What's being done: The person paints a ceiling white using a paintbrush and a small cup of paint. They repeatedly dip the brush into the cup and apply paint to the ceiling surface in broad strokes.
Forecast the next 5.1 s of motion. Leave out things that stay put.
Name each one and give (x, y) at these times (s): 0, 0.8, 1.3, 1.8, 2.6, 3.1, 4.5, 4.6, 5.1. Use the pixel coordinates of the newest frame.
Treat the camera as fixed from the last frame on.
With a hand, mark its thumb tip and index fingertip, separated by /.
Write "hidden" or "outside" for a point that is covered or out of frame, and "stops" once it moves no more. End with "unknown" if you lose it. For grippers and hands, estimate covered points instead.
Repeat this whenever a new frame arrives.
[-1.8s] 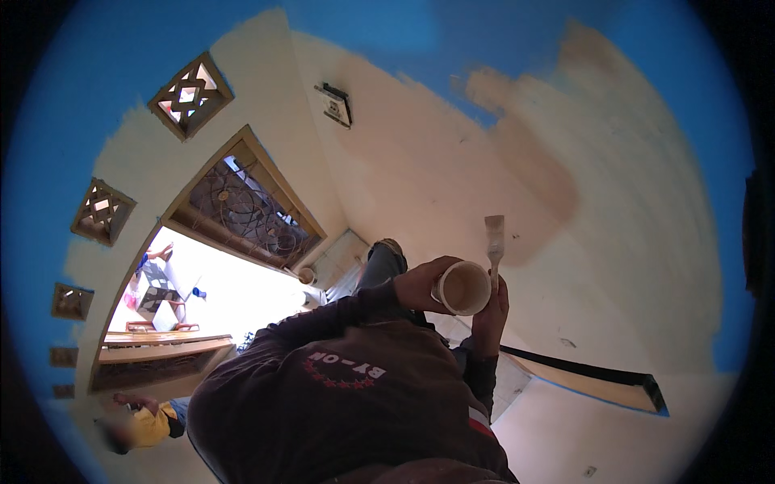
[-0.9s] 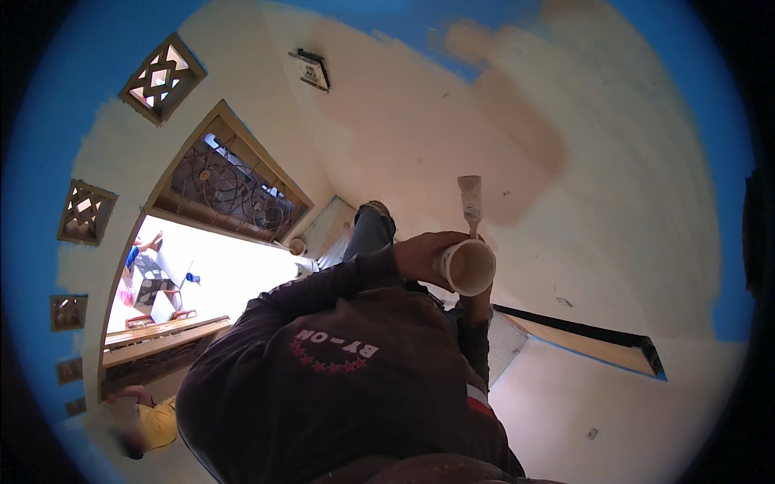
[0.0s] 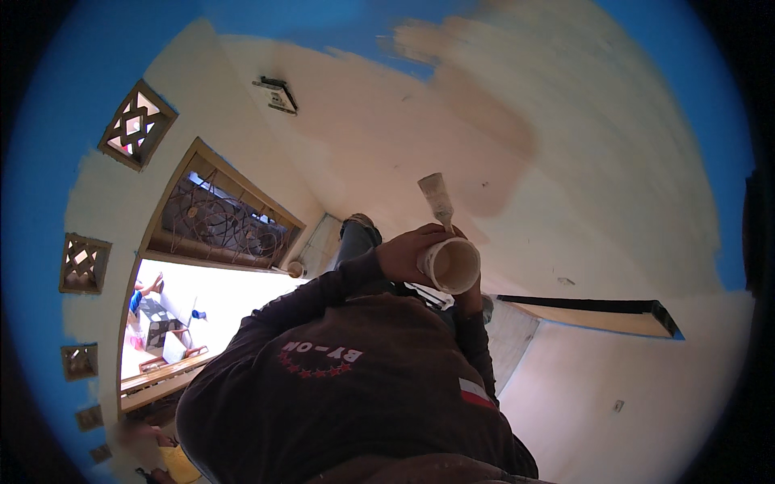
paintbrush with orange-tipped handle: hidden hidden (429, 206) (429, 196) (385, 167) (440, 182) (454, 222) (454, 219) (462, 221)
small white plastic paint cup: (453, 266) (453, 271) (449, 267) (450, 252) (469, 261) (470, 229) (466, 229) stops
left hand: (439, 289)/(458, 238) (441, 292)/(463, 238) (438, 286)/(458, 234) (440, 272)/(457, 226) (413, 225)/(410, 202) (396, 193)/(405, 178) (455, 218)/(450, 205) (455, 215)/(450, 202) (465, 220)/(463, 205)

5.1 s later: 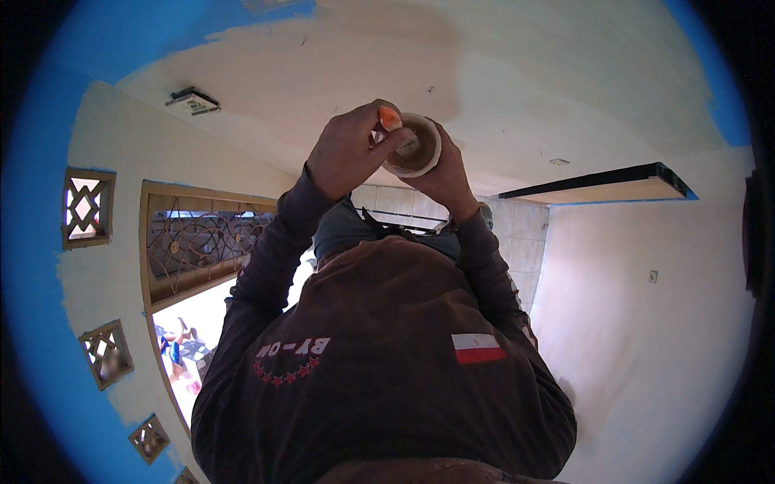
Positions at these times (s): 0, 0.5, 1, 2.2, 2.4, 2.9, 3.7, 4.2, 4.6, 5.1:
paintbrush with orange-tipped handle: (401, 136) (386, 131) (372, 125) (274, 39) (276, 30) (269, 22) (202, 58) (285, 31) (256, 33) (188, 58)
small white plastic paint cup: (412, 145) (416, 147) (418, 144) (338, 44) (342, 49) (353, 57) (372, 76) (382, 78) stops
left hand: (403, 134)/(395, 118) (383, 123)/(375, 113) (345, 106)/(343, 102) (244, 52)/(247, 48) (251, 41)/(252, 38) (245, 32)/(243, 27) (197, 72)/(194, 73) (267, 42)/(264, 42) (239, 46)/(234, 45) (181, 69)/(177, 72)
right hand: (391, 169)/(412, 121) (397, 170)/(418, 123) (396, 168)/(416, 123) (319, 70)/(346, 35) (322, 73)/(348, 40) (333, 80)/(359, 46) (351, 99)/(374, 66) (359, 100)/(382, 68) (358, 99)/(384, 65) (360, 96)/(386, 62)

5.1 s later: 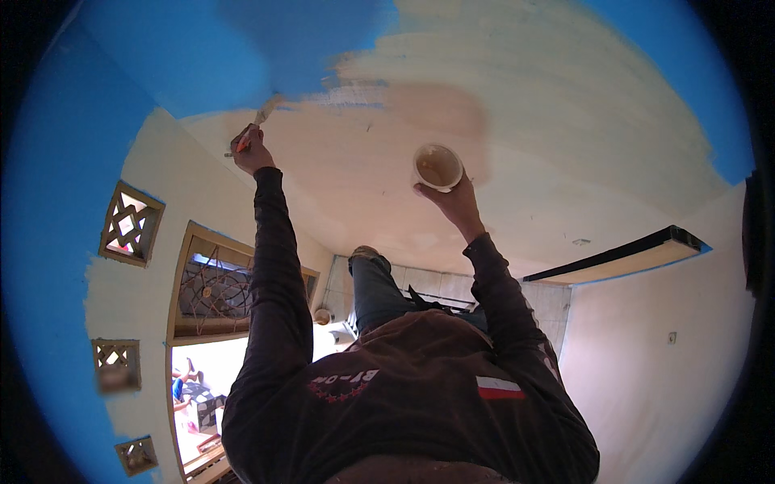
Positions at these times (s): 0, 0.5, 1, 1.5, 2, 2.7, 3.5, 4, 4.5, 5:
paintbrush with orange-tipped handle: (260, 119) (357, 112) (293, 115) (273, 126) (361, 114) (263, 124) (302, 116) (313, 117) (316, 118) (370, 115)
small white plastic paint cup: (437, 168) (446, 178) (452, 187) (457, 191) (461, 196) (460, 197) (467, 210) (459, 212) (455, 218) (457, 222)
left hand: (252, 127)/(248, 129) (341, 122)/(336, 121) (279, 124)/(275, 125) (262, 138)/(259, 137) (346, 121)/(342, 118) (255, 133)/(251, 132) (308, 121)/(302, 126) (321, 132)/(306, 123) (323, 131)/(311, 116) (381, 131)/(369, 118)
right hand: (419, 186)/(441, 157) (427, 196)/(448, 169) (432, 205)/(454, 176) unknown

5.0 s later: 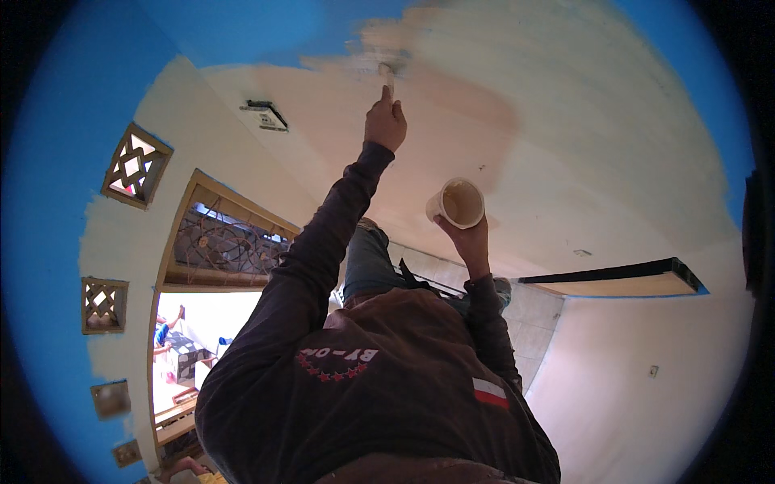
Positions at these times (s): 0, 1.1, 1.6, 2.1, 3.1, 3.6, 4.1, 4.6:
paintbrush with orange-tipped handle: (389, 85) (332, 80) (282, 79) (333, 77) (350, 73) (389, 120) (439, 187) (449, 198)
left hand: (397, 103)/(387, 88) (328, 89)/(323, 88) (279, 88)/(276, 93) (340, 89)/(333, 88) (342, 82)/(337, 82) (372, 131)/(369, 129) (431, 187)/(428, 175) (448, 200)/(447, 189)

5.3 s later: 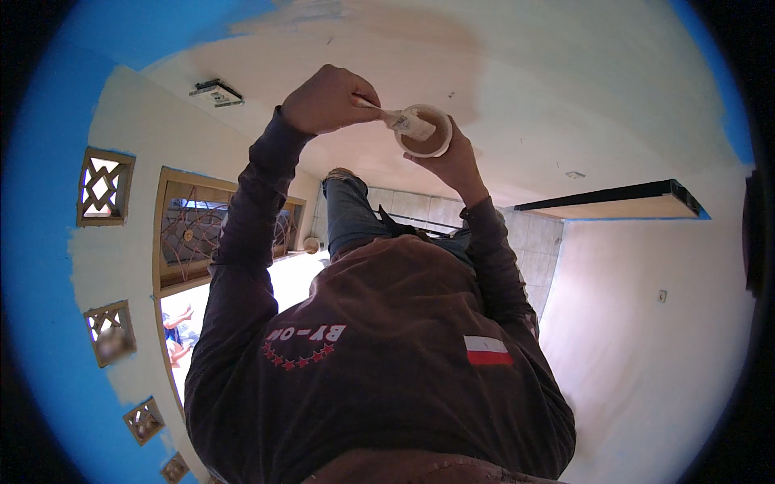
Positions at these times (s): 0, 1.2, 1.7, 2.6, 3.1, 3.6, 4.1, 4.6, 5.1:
paintbrush with orange-tipped handle: (395, 120) (348, 101) (357, 106) (357, 109) (358, 109) (347, 99) (302, 39) (317, 17) (233, 36)
small white plastic paint cup: (424, 132) hidden (405, 107) (404, 110) (402, 110) (395, 101) (357, 54) (351, 44) (371, 53)
left hand: (381, 116)/(373, 106) (322, 107)/(326, 112) (330, 108)/(334, 116) (332, 111)/(335, 127) (331, 114)/(336, 127) (320, 105)/(324, 116) (284, 51)/(291, 57) (297, 25)/(299, 27) (221, 45)/(222, 49)

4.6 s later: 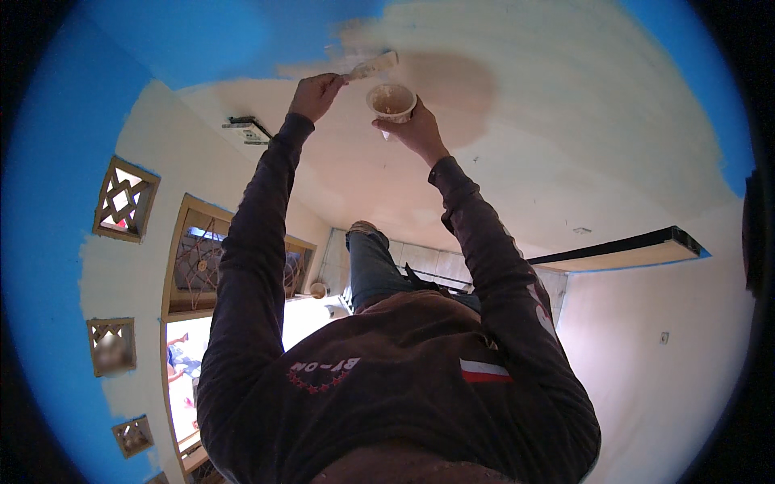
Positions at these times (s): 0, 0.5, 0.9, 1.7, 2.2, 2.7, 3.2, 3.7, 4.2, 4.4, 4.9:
paintbrush with orange-tipped handle: (360, 71) (274, 76) (235, 80) (279, 112) (362, 84) (306, 81) (252, 86) (236, 95) (352, 98) (362, 95) (310, 89)
small white plastic paint cup: (391, 104) (409, 115) (424, 126) (427, 147) (428, 150) (426, 151) (429, 153) (428, 155) (440, 165) stops
left hand: (341, 78)/(342, 79) (263, 84)/(262, 88) (225, 89)/(223, 95) (271, 125)/(267, 125) (353, 92)/(344, 93) (298, 88)/(291, 89) (246, 93)/(240, 97) (231, 105)/(228, 108) (339, 111)/(331, 105) (350, 105)/(342, 100) (301, 98)/(293, 98)
right hand: (376, 124)/(399, 97) (394, 134)/(417, 107) (410, 144)/(429, 117) (413, 165)/(433, 138) (414, 168)/(434, 142) (412, 170)/(431, 142) (414, 171)/(433, 144) (414, 173)/(432, 146) (424, 185)/(444, 157) stops

